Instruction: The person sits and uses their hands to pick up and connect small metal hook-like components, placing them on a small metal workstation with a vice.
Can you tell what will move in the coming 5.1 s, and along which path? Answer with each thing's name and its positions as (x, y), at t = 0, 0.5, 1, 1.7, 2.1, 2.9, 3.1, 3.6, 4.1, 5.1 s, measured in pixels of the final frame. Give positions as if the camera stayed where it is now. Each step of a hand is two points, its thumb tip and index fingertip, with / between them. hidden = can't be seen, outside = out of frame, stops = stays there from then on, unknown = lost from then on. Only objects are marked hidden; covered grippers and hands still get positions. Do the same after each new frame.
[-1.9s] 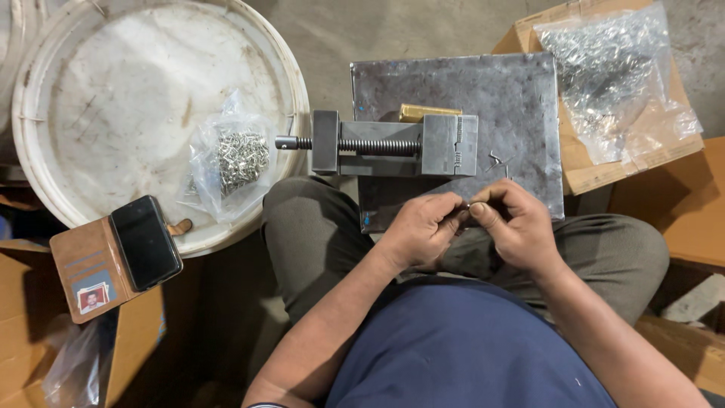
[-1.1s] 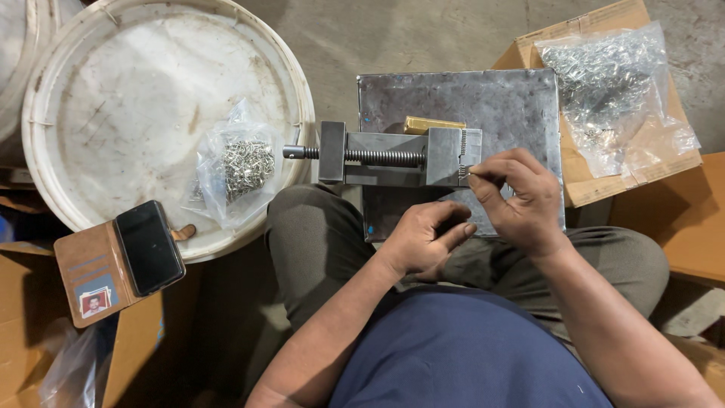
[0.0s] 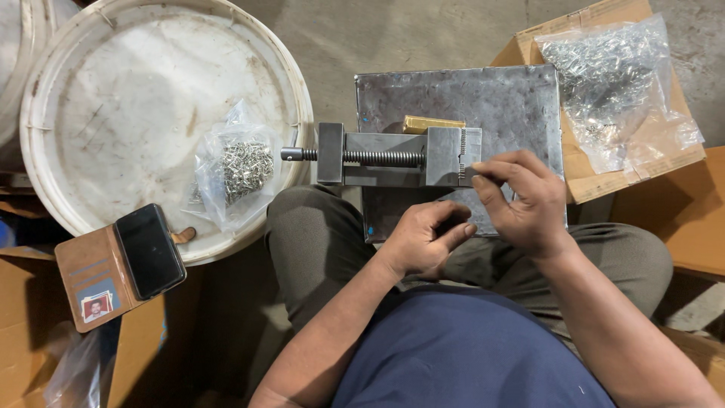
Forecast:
small silver hook pin: (516, 192) (516, 192) (514, 200) (471, 215) (466, 178) (461, 171) hidden hidden hidden hidden
small silver hook pin: (509, 181) (509, 181) (509, 181) (509, 181) (509, 181) (509, 181) (509, 181) (509, 181) (510, 178) (478, 185)
right hand: (478, 176)/(479, 166) (530, 198)/(532, 190) (510, 210)/(517, 207) (478, 215)/(482, 210) (475, 182)/(480, 175) (467, 182)/(467, 174) (495, 169)/(497, 160) (519, 176)/(521, 169) (514, 180)/(519, 174) (490, 190)/(494, 184)

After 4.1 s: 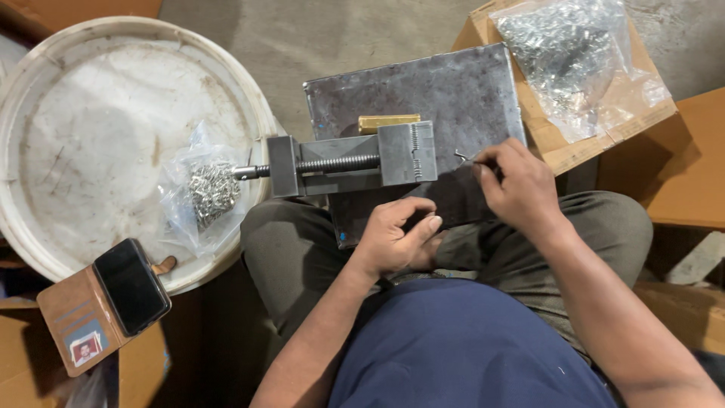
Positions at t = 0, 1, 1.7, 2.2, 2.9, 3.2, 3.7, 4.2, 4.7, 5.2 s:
small silver hook pin: (472, 164) (437, 178) (423, 172) (422, 167) (422, 160) (420, 164) hidden hidden hidden hidden
small silver hook pin: (460, 165) (460, 165) (460, 165) (460, 165) (460, 165) (460, 165) (460, 165) (460, 165) (461, 179) (460, 184)
right hand: (476, 166)/(480, 160) (448, 180)/(451, 175) (430, 176)/(432, 168) (430, 168)/(432, 163) (430, 165)/(432, 160) (427, 168)/(430, 162) (457, 154)/(457, 143) (478, 162)/(478, 153) (465, 183)/(468, 175) (463, 181)/(467, 173)

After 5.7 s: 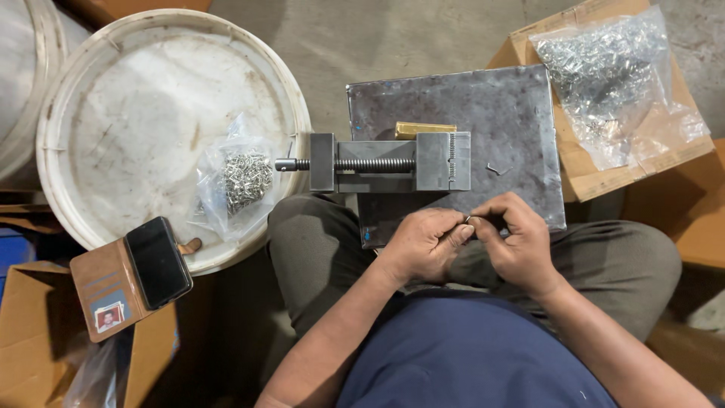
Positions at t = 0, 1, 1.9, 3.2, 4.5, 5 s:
small silver hook pin: (468, 219) (454, 178) hidden hidden hidden hidden
small silver hook pin: (492, 169) hidden (491, 167) (462, 216) hidden hidden
left hand: (473, 230)/(464, 231) (470, 237)/(466, 217) (468, 236)/(463, 217) (469, 229)/(466, 225) (466, 232)/(462, 216) (468, 233)/(462, 219)
right hand: (474, 220)/(478, 213) (463, 181)/(466, 176) (494, 172)/(497, 164) (474, 213)/(472, 210) (491, 172)/(494, 161) (507, 173)/(514, 164)

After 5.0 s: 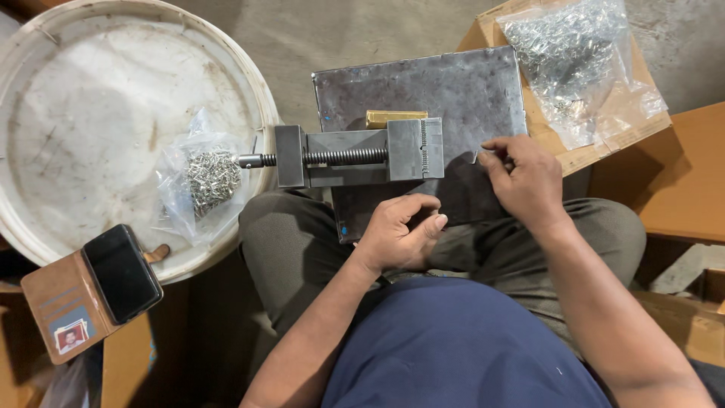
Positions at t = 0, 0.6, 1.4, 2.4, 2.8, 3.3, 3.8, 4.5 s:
small silver hook pin: (475, 156) (474, 158) (445, 211) (432, 171) (427, 168) hidden hidden hidden
bunch of silver hook pins: hidden hidden hidden hidden hidden hidden (586, 103) (609, 104)
left hand: (445, 221)/(439, 207) (442, 221)/(437, 208) (448, 221)/(446, 215) (435, 212)/(438, 199) (436, 213)/(438, 202) (426, 215)/(422, 209) (419, 222)/(416, 216) (420, 224)/(416, 211)
right hand: (481, 158)/(487, 149) (473, 162)/(481, 152) (455, 223)/(448, 205) (446, 174)/(447, 167) (433, 171)/(434, 164) (583, 115)/(587, 110) (577, 103)/(591, 91) (617, 83)/(616, 85)

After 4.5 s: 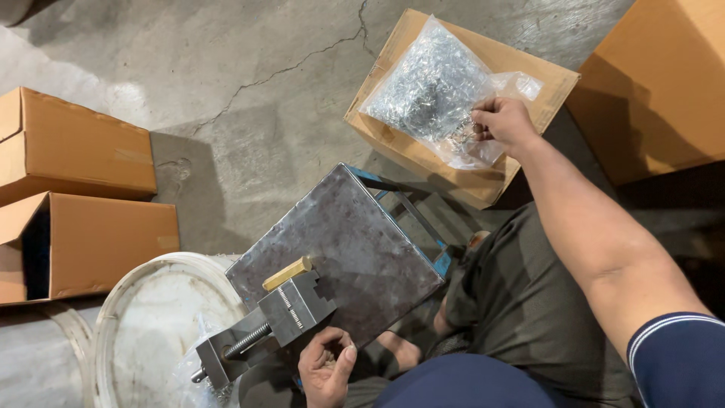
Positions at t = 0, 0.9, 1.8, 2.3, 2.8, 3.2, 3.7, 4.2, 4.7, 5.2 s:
bunch of silver hook pins: (476, 127) (394, 254) (360, 288) stops
small silver hook pin: hidden hidden hidden hidden (363, 328) (358, 334) (356, 328) (355, 329) (355, 331) (344, 335)
right hand: (467, 109)/(469, 110) (398, 242)/(396, 235) (374, 287)/(373, 280) (375, 279)/(374, 274) (372, 311)/(371, 313) (364, 319)/(368, 319) (363, 317)/(366, 316) (361, 323)/(366, 320) (361, 325)/(370, 323) (355, 342)/(345, 323)

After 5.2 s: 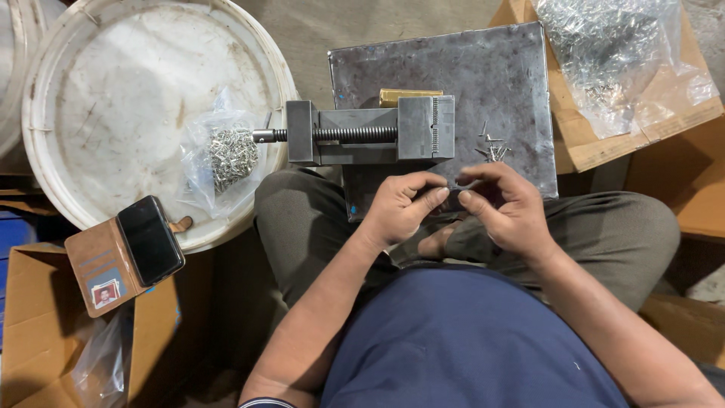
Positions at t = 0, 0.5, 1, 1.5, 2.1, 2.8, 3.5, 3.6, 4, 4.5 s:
small silver hook pin: (455, 185) (457, 168) (436, 149) (434, 148) hidden hidden hidden hidden hidden hidden
small silver hook pin: hidden hidden hidden hidden (442, 197) (438, 148) (435, 149) hidden hidden hidden
left hand: (444, 194)/(449, 189) (445, 196)/(453, 191) (440, 194)/(443, 190) (440, 193)/(440, 191) (436, 199)/(431, 190) (443, 197)/(447, 164) (442, 196)/(447, 165) (443, 199)/(446, 166) (436, 203)/(439, 162) (437, 206)/(440, 186)
right hand: (465, 197)/(466, 173) (466, 169)/(472, 163) (447, 153)/(450, 147) (442, 152)/(444, 146) (448, 204)/(447, 194) (448, 151)/(446, 144) (460, 147)/(458, 135) (477, 143)/(479, 133) (521, 140)/(524, 131) (488, 123)/(494, 113)

